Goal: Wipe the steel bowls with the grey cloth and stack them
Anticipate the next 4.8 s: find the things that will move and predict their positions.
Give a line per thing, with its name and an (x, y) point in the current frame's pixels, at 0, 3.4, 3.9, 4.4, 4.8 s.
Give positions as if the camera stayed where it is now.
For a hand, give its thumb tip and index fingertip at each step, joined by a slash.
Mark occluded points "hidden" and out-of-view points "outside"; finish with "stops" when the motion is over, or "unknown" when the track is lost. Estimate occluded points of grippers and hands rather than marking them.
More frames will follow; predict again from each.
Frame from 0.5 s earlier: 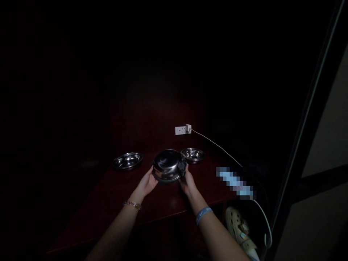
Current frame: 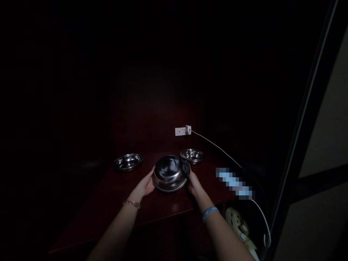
steel bowl: (170, 173) hidden (163, 174) stops
grey cloth: (186, 169) hidden (179, 171) stops

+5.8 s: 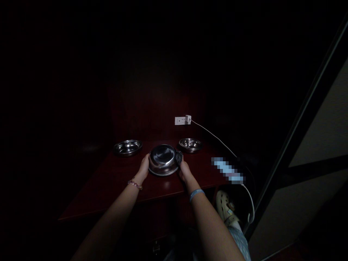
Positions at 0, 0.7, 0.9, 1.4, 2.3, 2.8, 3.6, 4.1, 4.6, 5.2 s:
steel bowl: (164, 160) (163, 160) (163, 160) (163, 160) (164, 160) (164, 160) (164, 160) (163, 160) (167, 156) (160, 152)
grey cloth: (179, 157) (179, 157) (179, 158) (179, 157) (179, 157) (179, 157) (178, 157) (179, 157) (182, 152) (156, 162)
right hand: (180, 154)/(173, 155) (180, 153)/(173, 155) (180, 153)/(173, 155) (180, 154)/(173, 155) (180, 154)/(173, 155) (180, 154)/(173, 155) (180, 154)/(173, 155) (181, 154)/(173, 155) (184, 147)/(176, 150) (154, 164)/(156, 163)

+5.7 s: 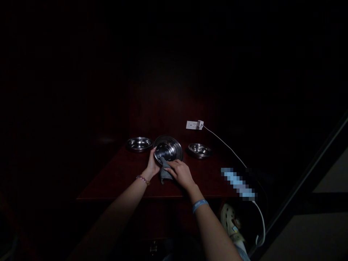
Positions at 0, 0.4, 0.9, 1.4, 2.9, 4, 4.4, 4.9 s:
steel bowl: (167, 151) (167, 151) (168, 152) (168, 152) (172, 157) (176, 161) (178, 164) (176, 161)
grey cloth: (166, 171) (180, 156) (192, 160) (198, 162) (168, 170) (182, 159) (181, 157) (166, 166)
left hand: (156, 146)/(161, 146) (153, 145)/(160, 144) (153, 145)/(160, 144) (154, 145)/(161, 145) (160, 148)/(163, 150) (166, 150)/(169, 152) (169, 151)/(172, 154) (165, 150)/(168, 153)
right hand: (165, 167)/(164, 163) (183, 152)/(179, 153) (206, 154)/(194, 150) (203, 157)/(201, 156) (170, 178)/(161, 165) (181, 167)/(179, 156) (177, 167)/(176, 152) (168, 171)/(161, 160)

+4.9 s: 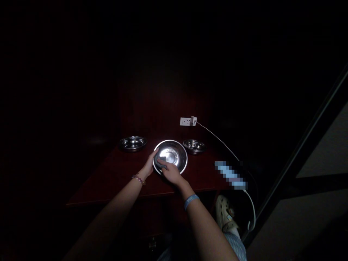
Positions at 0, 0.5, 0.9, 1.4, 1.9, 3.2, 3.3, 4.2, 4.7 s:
grey cloth: (161, 163) (171, 166) (173, 159) (174, 157) (159, 164) (158, 163) (158, 163) (157, 162) (170, 153)
right hand: (162, 168)/(155, 158) (170, 166)/(168, 166) (172, 168)/(167, 157) (173, 167)/(167, 155) (160, 170)/(153, 159) (158, 168)/(153, 160) unknown

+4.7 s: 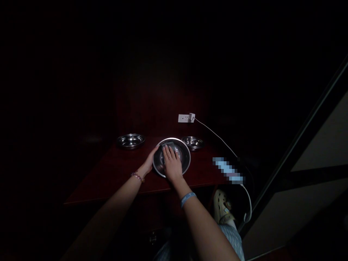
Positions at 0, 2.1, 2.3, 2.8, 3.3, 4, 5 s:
steel bowl: (171, 157) (153, 143) (149, 141) (151, 142) (156, 143) (169, 156) (171, 157)
grey cloth: (169, 149) hidden (175, 150) (166, 162) (166, 160) (168, 170) (168, 170)
left hand: (158, 146)/(161, 146) (136, 143)/(142, 140) (134, 143)/(141, 139) (136, 142)/(143, 138) (139, 143)/(145, 140) (156, 149)/(159, 150) (158, 149)/(160, 149)

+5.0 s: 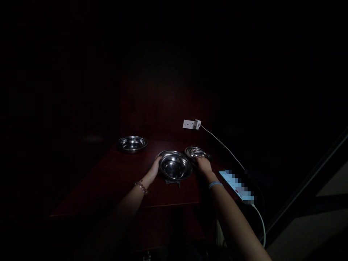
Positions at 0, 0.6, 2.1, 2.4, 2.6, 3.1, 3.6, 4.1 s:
steel bowl: (197, 154) (201, 156) (180, 153) (174, 163) (173, 163) (176, 163) stops
right hand: (193, 161)/(194, 158) (195, 156)/(196, 154) (181, 146)/(181, 144) (173, 157)/(172, 153) (171, 162)/(170, 157) (169, 170)/(166, 164) (168, 172)/(164, 166) (167, 172)/(161, 159)

